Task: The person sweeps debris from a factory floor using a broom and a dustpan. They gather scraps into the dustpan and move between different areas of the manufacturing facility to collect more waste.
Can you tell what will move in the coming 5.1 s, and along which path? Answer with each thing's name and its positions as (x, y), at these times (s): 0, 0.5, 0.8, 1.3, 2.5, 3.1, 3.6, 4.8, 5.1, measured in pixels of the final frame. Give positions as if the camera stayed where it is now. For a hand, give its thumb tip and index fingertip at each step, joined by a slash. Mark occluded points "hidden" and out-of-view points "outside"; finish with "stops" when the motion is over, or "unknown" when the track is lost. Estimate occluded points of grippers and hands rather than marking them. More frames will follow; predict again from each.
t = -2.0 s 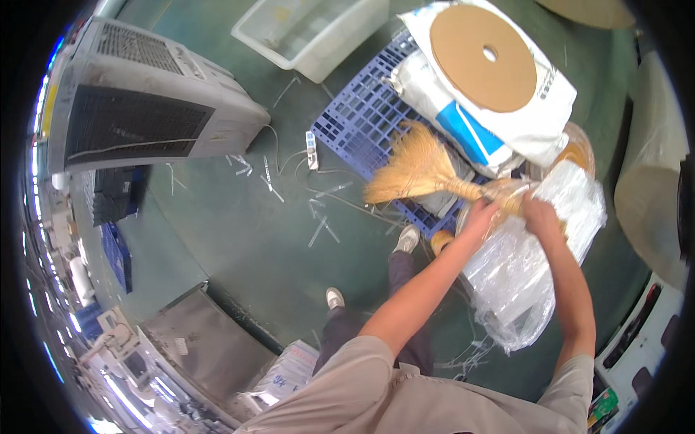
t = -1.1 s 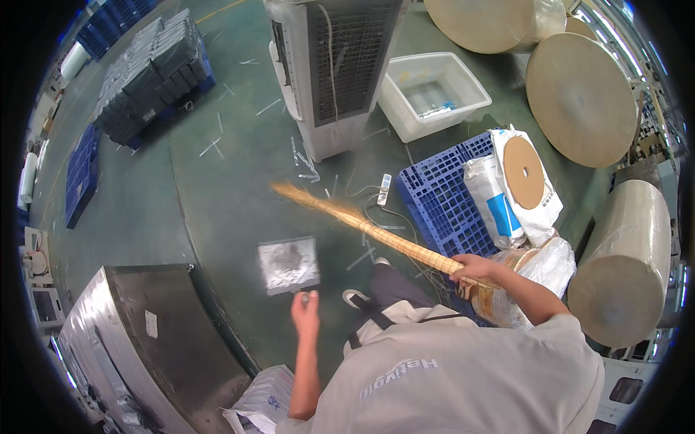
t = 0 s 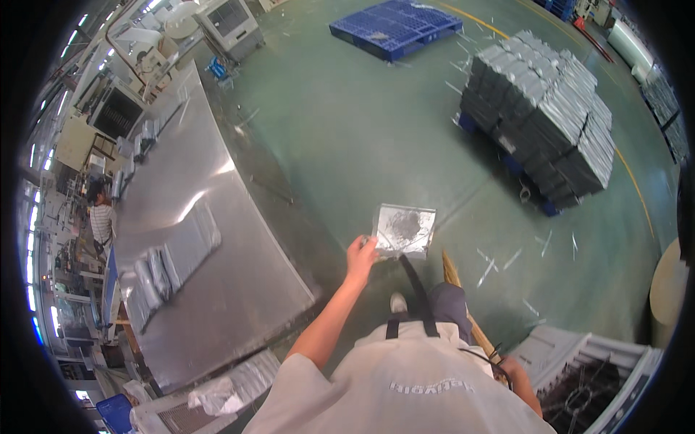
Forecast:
straw broom: (456, 288) (449, 129) (429, 53) (400, 41) (248, 31) (186, 67) (162, 118) (192, 83) (174, 82)
long-handled metal dustpan: (405, 231) (328, 126) (316, 119) (301, 81) (239, 73) (214, 73) (208, 90) (193, 94) (194, 98)
left hand: (374, 236)/(371, 243) (317, 144)/(317, 152) (292, 128)/(294, 133) (263, 91)/(265, 93) (232, 77)/(236, 77) (221, 65)/(224, 63) (209, 69)/(212, 65) (194, 85)/(198, 81) (196, 89)/(199, 87)
right hand: (492, 369)/(495, 367) (490, 172)/(493, 172) (457, 80)/(463, 84) (414, 60)/(417, 61) (270, 11)/(274, 10) (200, 48)/(204, 48) (174, 106)/(178, 105) (200, 61)/(203, 59) (186, 58)/(189, 58)

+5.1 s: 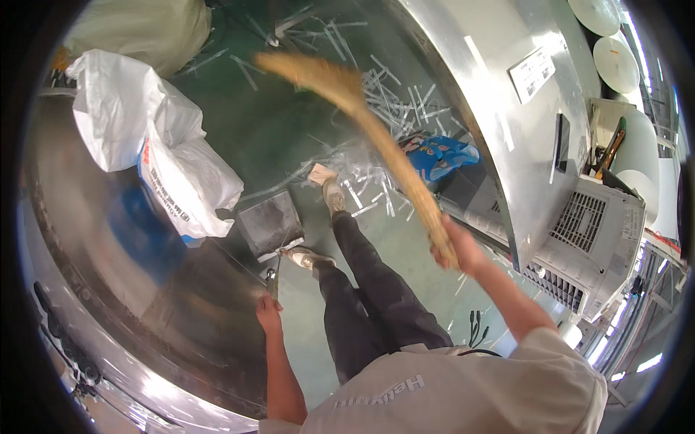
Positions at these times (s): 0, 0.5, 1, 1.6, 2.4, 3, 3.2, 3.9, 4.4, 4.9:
straw broom: (354, 104) (359, 68) (421, 77) (414, 101) (238, 86) (334, 202) (335, 174) (323, 236) (398, 278) (401, 260)
long-handled metal dustpan: (270, 225) (271, 200) (271, 204) (272, 205) (265, 213) (269, 229) (277, 233) (289, 260) (322, 301) (344, 310)
left hand: (263, 294)/(273, 301) (249, 260)/(256, 271) (251, 265)/(259, 274) (250, 261)/(257, 272) (260, 268)/(267, 274) (264, 277)/(271, 281) (266, 286)/(273, 293) (279, 315)/(285, 322) (297, 339)/(303, 345) (313, 360)/(319, 365)
right hand: (447, 215)/(431, 237) (359, 91)/(355, 100) (448, 142)/(437, 154) (458, 172)/(443, 189) (314, 120)/(326, 139) (402, 277)/(407, 281) (383, 234)/(387, 250) (367, 309)/(370, 304) (432, 319)/(436, 326) (422, 308)/(421, 315)

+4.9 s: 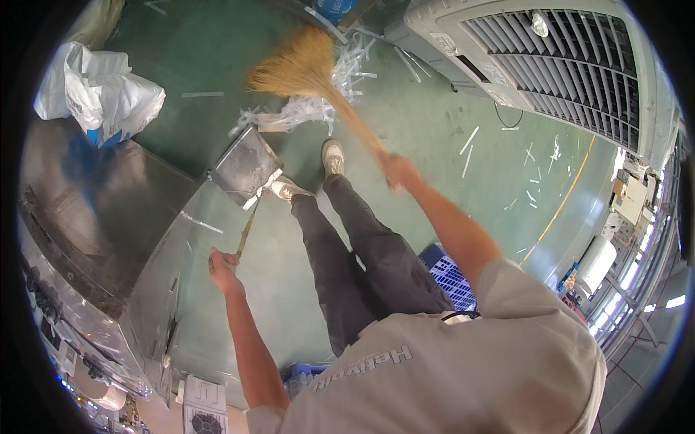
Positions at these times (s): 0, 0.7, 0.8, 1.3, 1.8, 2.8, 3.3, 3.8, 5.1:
straw broom: (324, 88) (417, 139) (415, 110) (327, 141) (331, 141) (232, 90) (292, 84) (258, 190) (288, 374)
long-handled metal dustpan: (247, 167) (238, 152) (240, 148) (250, 130) (235, 136) (211, 158) (205, 165) (206, 177) (303, 397)
left hand: (212, 249)/(224, 258) (214, 196)/(214, 209) (215, 191)/(213, 199) (245, 167)/(240, 172) (220, 168)/(216, 172) (204, 185)/(209, 192) (206, 206)/(208, 210) (222, 196)/(222, 195) (300, 395)/(305, 387)
right hand: (380, 156)/(388, 174) (487, 244)/(491, 212) (480, 222)/(485, 187) (362, 246)/(370, 211) (346, 247)/(362, 216) (324, 129)/(305, 98) (448, 135)/(411, 96) (342, 257)/(330, 218) (284, 373)/(270, 362)

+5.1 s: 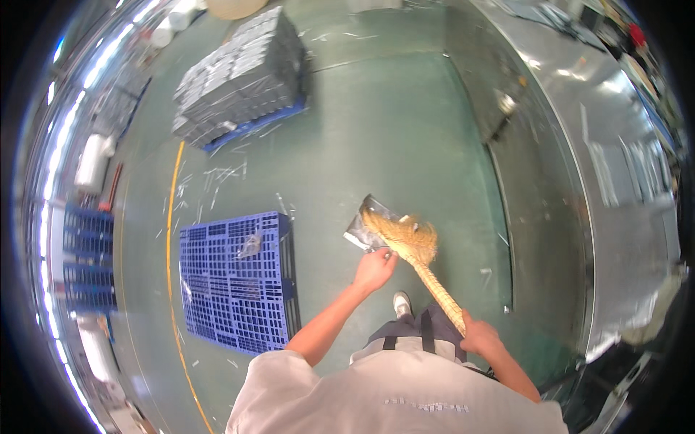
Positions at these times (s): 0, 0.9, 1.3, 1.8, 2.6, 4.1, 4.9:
straw broom: (415, 258) (365, 37) outside outside outside (580, 3) (613, 31)
long-handled metal dustpan: (371, 225) (332, 33) outside outside outside (585, 3) (623, 27)
left hand: (396, 254)/(388, 259) (347, 31)/(344, 41) outside outside outside (583, 0)/(581, 0) (624, 26)/(622, 26)
right hand: (468, 343)/(469, 311) (414, 43)/(409, 44) (414, 3)/(415, 6) outside outside outside (596, 10)/(599, 14)

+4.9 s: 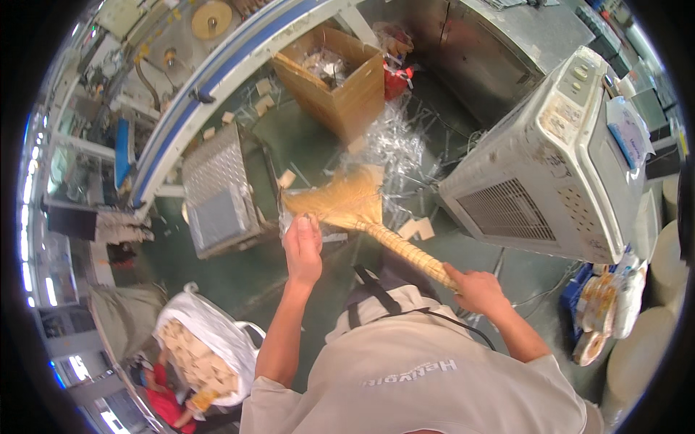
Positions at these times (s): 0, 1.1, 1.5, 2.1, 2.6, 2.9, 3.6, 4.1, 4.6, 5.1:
straw broom: (367, 222) (391, 99) (382, 129) (400, 196) (417, 124) (399, 145) (405, 158) (387, 133) (404, 175) (380, 218)
long-handled metal dustpan: (309, 217) (317, 44) (325, 39) (288, 73) (331, 166) (340, 174) (337, 168) (336, 171) (327, 174) (333, 182)
left hand: (301, 218)/(315, 230) (306, 152)/(300, 144) (311, 165)/(303, 156) (215, 60)/(226, 72) (301, 187)/(300, 193) (325, 197)/(323, 203) (326, 188)/(321, 193) (319, 193)/(315, 197) (315, 192)/(312, 192) (318, 197)/(315, 197)
right hand: (459, 297)/(450, 264) (414, 225)/(423, 191) (394, 252)/(408, 218) (390, 286)/(409, 266) (422, 155)/(429, 146) (417, 194)/(419, 176) (432, 207)/(431, 188) (425, 169)/(419, 155) (416, 241)/(428, 223) (363, 297)/(385, 281)

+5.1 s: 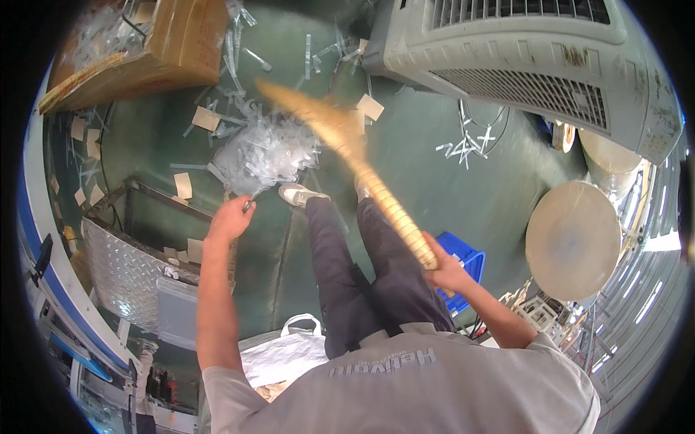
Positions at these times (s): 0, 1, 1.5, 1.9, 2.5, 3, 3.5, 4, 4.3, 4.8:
straw broom: (353, 157) (309, 206) (410, 250) hidden outside outside (361, 2) (305, 199) (199, 214) (273, 124)
long-handled metal dustpan: (250, 163) (252, 186) hidden hidden hidden hidden outside (278, 276) (250, 262) (270, 254)
left hand: (254, 203)/(249, 204) (298, 225)/(281, 226) unknown
right hand: (428, 275)/(427, 233) (383, 301)/(377, 261) (528, 329)/(521, 273) (517, 280)/(491, 143) (497, 206)/(509, 139) (495, 188)/(501, 151) (497, 228)/(510, 194) (488, 257)/(486, 234) (277, 195)/(300, 182) (374, 101)/(401, 91)

